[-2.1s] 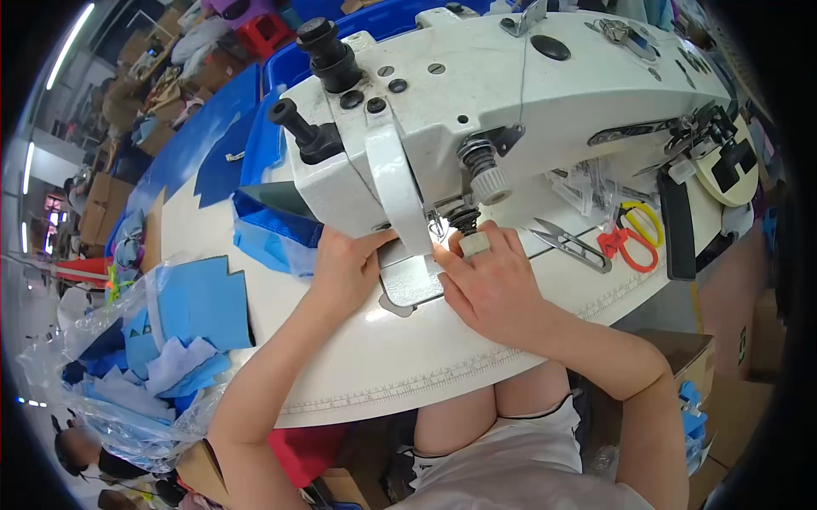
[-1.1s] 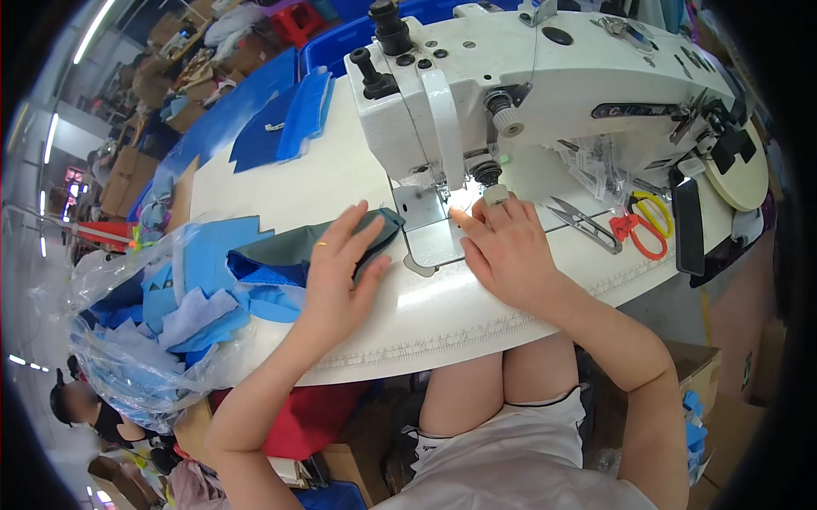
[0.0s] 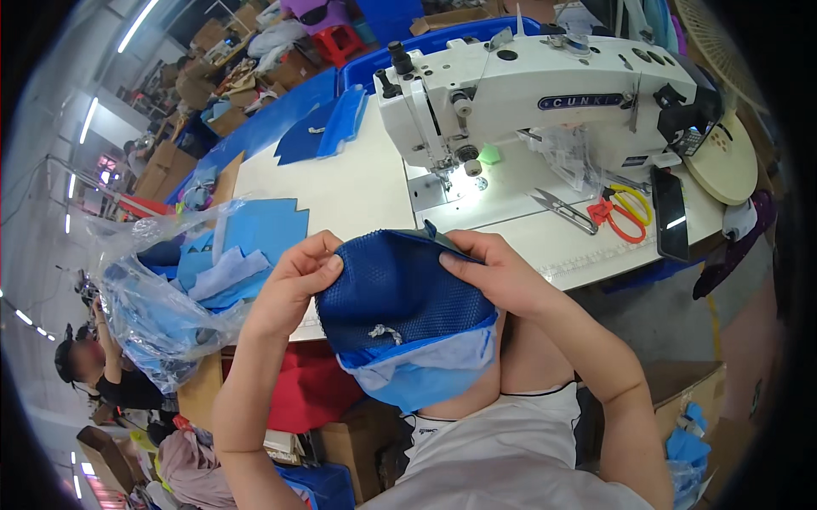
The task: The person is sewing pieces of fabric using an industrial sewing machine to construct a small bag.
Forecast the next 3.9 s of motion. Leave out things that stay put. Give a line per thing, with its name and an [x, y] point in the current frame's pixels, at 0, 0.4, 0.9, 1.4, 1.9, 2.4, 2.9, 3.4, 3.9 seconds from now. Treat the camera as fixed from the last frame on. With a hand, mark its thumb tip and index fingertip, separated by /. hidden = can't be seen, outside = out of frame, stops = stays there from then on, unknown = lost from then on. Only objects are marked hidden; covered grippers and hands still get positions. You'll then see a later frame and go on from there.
blue and green mesh drawstring pouch: [408, 312] [416, 330] [438, 319] [325, 247] [369, 304] [385, 296] [403, 284] [417, 274] [384, 262]
left hand: [340, 258]/[346, 260] [367, 291]/[374, 296] [341, 295]/[358, 301] [225, 264]/[219, 217] [269, 316]/[278, 320] [299, 306]/[311, 312] [335, 308]/[349, 308] [388, 282]/[352, 249] [324, 262]/[318, 251]
right hand: [439, 259]/[426, 257] [449, 262]/[446, 244] [503, 217]/[458, 239] [427, 285]/[411, 225] [466, 242]/[453, 233] [459, 248]/[452, 206] [410, 340]/[389, 283] [423, 366]/[394, 349] [429, 328]/[401, 310]

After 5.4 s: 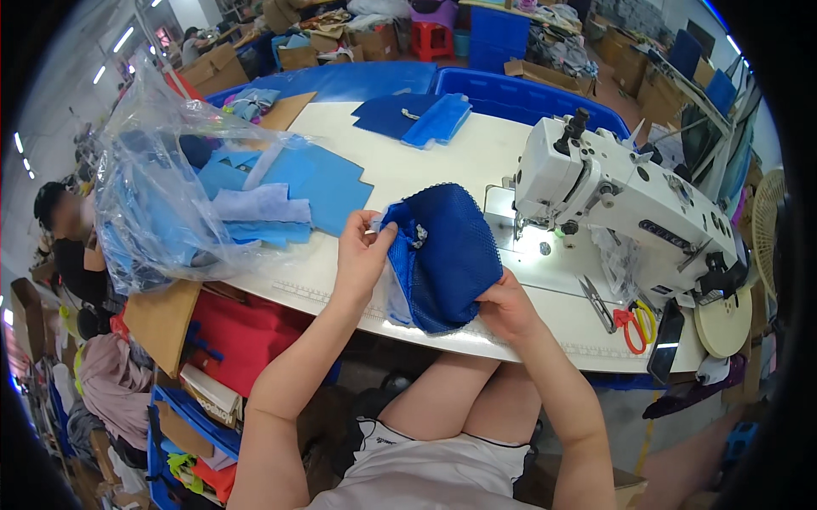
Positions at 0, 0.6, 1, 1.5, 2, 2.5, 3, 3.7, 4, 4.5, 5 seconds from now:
blue and green mesh drawstring pouch: [440, 259] [432, 261] [428, 257] [438, 246] [439, 247] [437, 273] [428, 221] [483, 127] stops
light blue zippered fabric panel: [313, 181] [313, 181] [313, 181] [313, 181] [313, 181] [313, 181] [313, 181] [313, 181] [307, 177] [415, 241] [423, 262]
left hand: [394, 227]/[381, 212] [353, 215]/[371, 217] [343, 200]/[371, 206] [402, 258]/[398, 242] [386, 248]/[398, 236] [405, 324]/[421, 292] [392, 260]/[404, 240] [464, 233]/[460, 202] [378, 208]/[363, 181] [431, 317]/[441, 285] [377, 232]/[374, 208]
right hand: [471, 296]/[458, 265] [492, 278]/[477, 251] [494, 258]/[490, 249] [497, 255]/[484, 239] [499, 255]/[486, 242] [499, 251]/[484, 241] [505, 245]/[489, 238] [502, 246]/[489, 243] [496, 246]/[488, 247] [473, 263]/[474, 257] [453, 286]/[461, 265]

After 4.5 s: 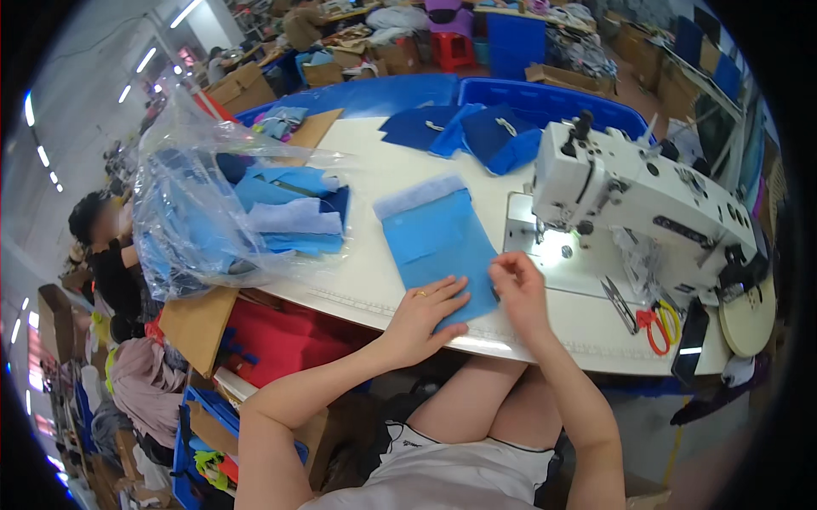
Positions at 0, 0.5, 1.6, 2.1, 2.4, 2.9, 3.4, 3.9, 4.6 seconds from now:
light blue zippered fabric panel: [438, 249] [450, 271] [431, 288] [470, 338] [473, 317] [464, 280] [485, 267] [489, 270] [501, 268]
left hand: [456, 322]/[465, 292] [404, 242]/[401, 219] [435, 243]/[422, 186] [439, 325]/[475, 292] [445, 287]/[448, 262] [495, 225]/[502, 205] [513, 255]/[520, 234] [503, 245]/[507, 229] [506, 262]/[513, 253]
right hand: [495, 269]/[496, 263] [477, 292]/[484, 272] [480, 308]/[475, 298] [534, 316]/[533, 309] [548, 308]/[554, 272] [505, 327]/[502, 306] [524, 328]/[505, 300] [515, 313]/[513, 291] [511, 322]/[513, 313]

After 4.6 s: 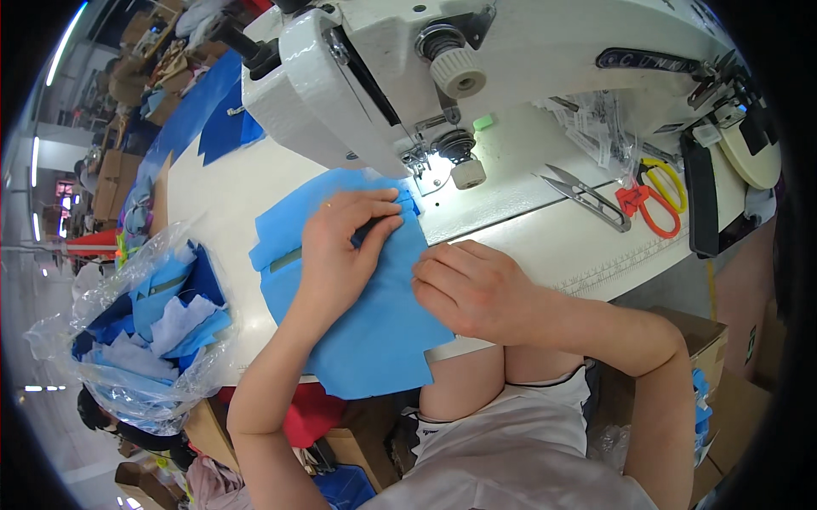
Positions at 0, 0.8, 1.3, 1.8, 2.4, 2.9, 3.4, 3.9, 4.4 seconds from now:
light blue zippered fabric panel: [354, 287] [351, 275] [351, 262] [350, 259] [352, 258] [350, 252] [335, 250] [303, 274] [340, 282]
left hand: [391, 222]/[393, 204] [398, 209]/[410, 182] [404, 197]/[402, 176] [405, 195]/[404, 176] [401, 190]/[401, 176] [403, 185]/[401, 175] [377, 181]/[380, 171] [297, 223]/[275, 200] [382, 266]/[398, 235]
right hand: [440, 296]/[435, 288] [445, 299]/[434, 286] [448, 284]/[433, 269] [453, 279]/[434, 265] [455, 276]/[437, 262] [452, 276]/[434, 259] [436, 278]/[423, 258] [431, 275]/[422, 255] [450, 271]/[426, 256]

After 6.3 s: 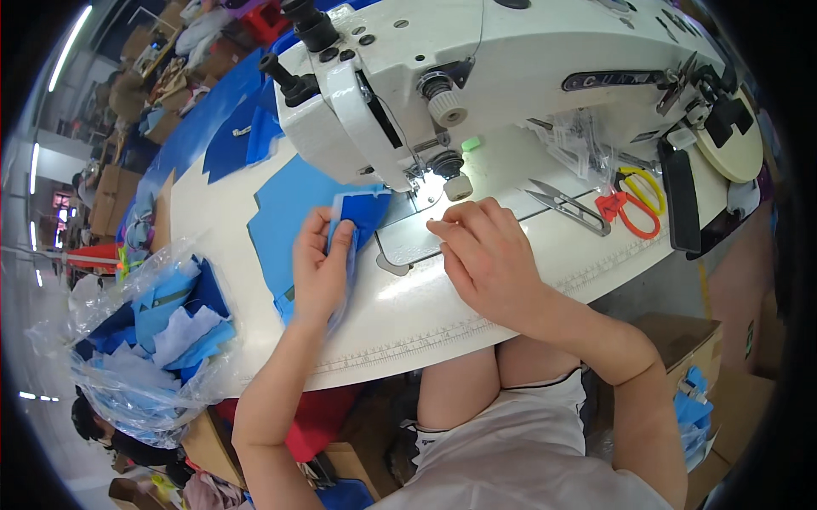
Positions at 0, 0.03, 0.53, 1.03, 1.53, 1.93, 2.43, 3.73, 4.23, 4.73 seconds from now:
light blue zippered fabric panel: [310, 240] [310, 240] [326, 239] [329, 238] [335, 222] [335, 216] [336, 211] [318, 203] [312, 268] [313, 273]
left hand: [349, 221]/[350, 219] [349, 221]/[350, 219] [379, 243]/[382, 233] [401, 256]/[403, 227] [411, 236]/[413, 200] [407, 234]/[410, 202] [402, 231]/[411, 213] [386, 226]/[396, 206] [391, 316]/[384, 270] [351, 317]/[354, 290]
right hand: [458, 251]/[441, 226] [457, 251]/[441, 227] [456, 254]/[442, 235] [454, 259]/[430, 235] [455, 255]/[439, 225] [455, 257]/[435, 225] [456, 258]/[429, 227] [453, 257]/[433, 226] [454, 254]/[432, 226] [428, 277]/[415, 248]

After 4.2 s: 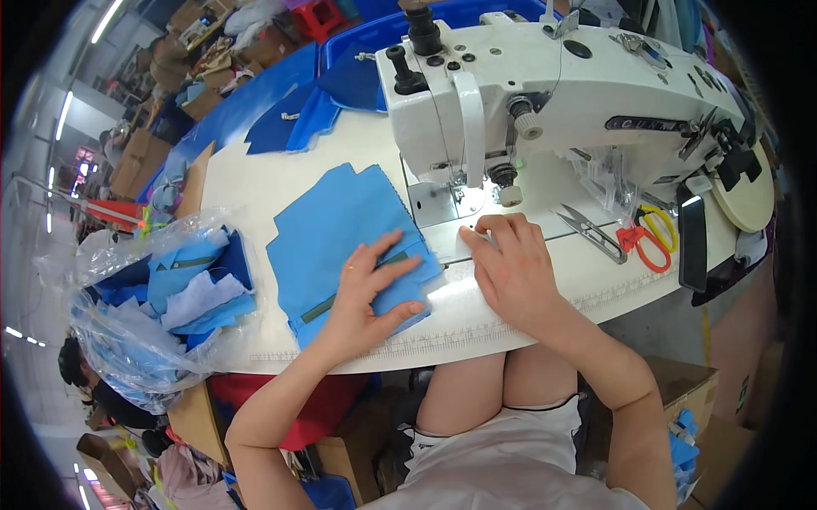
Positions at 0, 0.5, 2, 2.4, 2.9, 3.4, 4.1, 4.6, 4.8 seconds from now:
light blue zippered fabric panel: [350, 255] [350, 260] [380, 306] [401, 313] [409, 327] [407, 327] [406, 326] [390, 297] [386, 266]
left hand: [417, 312]/[418, 268] [379, 307]/[388, 282] [430, 265]/[426, 262] [453, 263]/[450, 234] [449, 267]/[442, 247] [448, 258]/[442, 253] [442, 257]/[439, 251] [438, 222]/[436, 222] [434, 210]/[437, 207]
right hand: [485, 262]/[469, 233] [459, 279]/[452, 250] [432, 300]/[455, 278] [462, 268]/[465, 257] [465, 259]/[467, 254] [464, 249]/[465, 253] [462, 250]/[466, 256] [465, 249]/[467, 243] [462, 270]/[456, 248]

